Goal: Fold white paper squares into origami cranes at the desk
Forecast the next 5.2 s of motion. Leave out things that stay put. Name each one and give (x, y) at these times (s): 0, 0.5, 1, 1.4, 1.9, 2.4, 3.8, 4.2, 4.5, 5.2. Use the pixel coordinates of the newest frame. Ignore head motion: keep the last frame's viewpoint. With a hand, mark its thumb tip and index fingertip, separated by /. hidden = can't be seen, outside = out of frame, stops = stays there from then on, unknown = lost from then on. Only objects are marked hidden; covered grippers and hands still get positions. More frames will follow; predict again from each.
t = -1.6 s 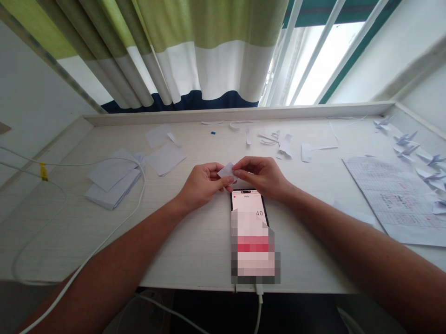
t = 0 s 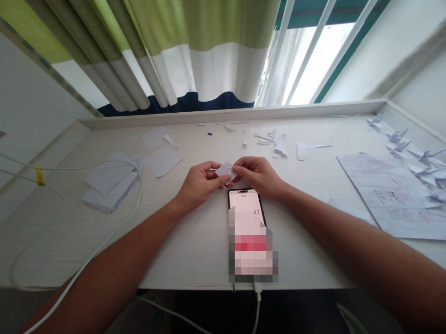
small folded white paper: (225, 172) (227, 174) (230, 174) (232, 168) (236, 174) (234, 178) (234, 173) (232, 169) (231, 171) (227, 173)
left hand: (236, 176)/(228, 171) (238, 180)/(227, 169) (237, 180)/(223, 170) (235, 177)/(229, 160) (234, 174)/(230, 169) (231, 174)/(229, 171) (233, 175)/(230, 158) (233, 178)/(225, 174) (232, 179)/(226, 176) (230, 172)/(215, 167)
right hand: (229, 168)/(232, 174) (229, 169)/(233, 175) (231, 164)/(233, 170) (232, 165)/(233, 162) (235, 169)/(238, 165) (237, 172)/(234, 173) (236, 169)/(237, 166) (233, 176)/(233, 159) (232, 176)/(231, 163) (232, 178)/(228, 164)

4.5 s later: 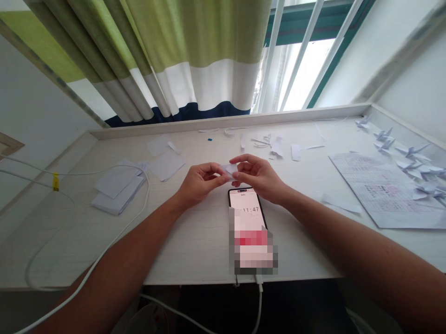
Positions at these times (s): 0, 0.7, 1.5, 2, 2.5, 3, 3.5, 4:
left hand: (231, 178)/(226, 176) (229, 171)/(215, 168) (230, 180)/(229, 177) (231, 174)/(221, 172) (232, 172)/(219, 171) (232, 173)/(214, 170) (229, 168)/(215, 164) (227, 168)/(220, 166)
right hand: (231, 175)/(230, 164) (231, 178)/(227, 165) (233, 176)/(240, 161) (229, 178)/(230, 172) (227, 180)/(228, 173) (226, 181)/(229, 174) (229, 174)/(244, 168) (229, 175)/(244, 168)

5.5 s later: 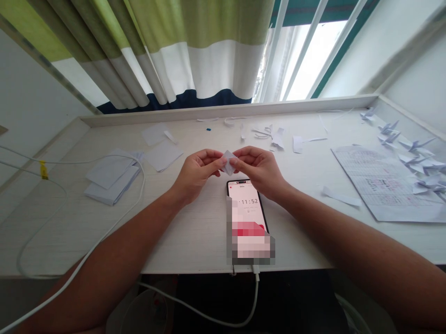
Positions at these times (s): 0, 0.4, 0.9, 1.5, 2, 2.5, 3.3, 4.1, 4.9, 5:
left hand: (229, 158)/(224, 155) (226, 154)/(229, 161) (229, 156)/(228, 162) (229, 156)/(229, 163) (233, 160)/(230, 162) (232, 160)/(229, 163) (222, 157)/(228, 163) (233, 160)/(230, 166) (239, 169)/(230, 170) (240, 170)/(233, 171)

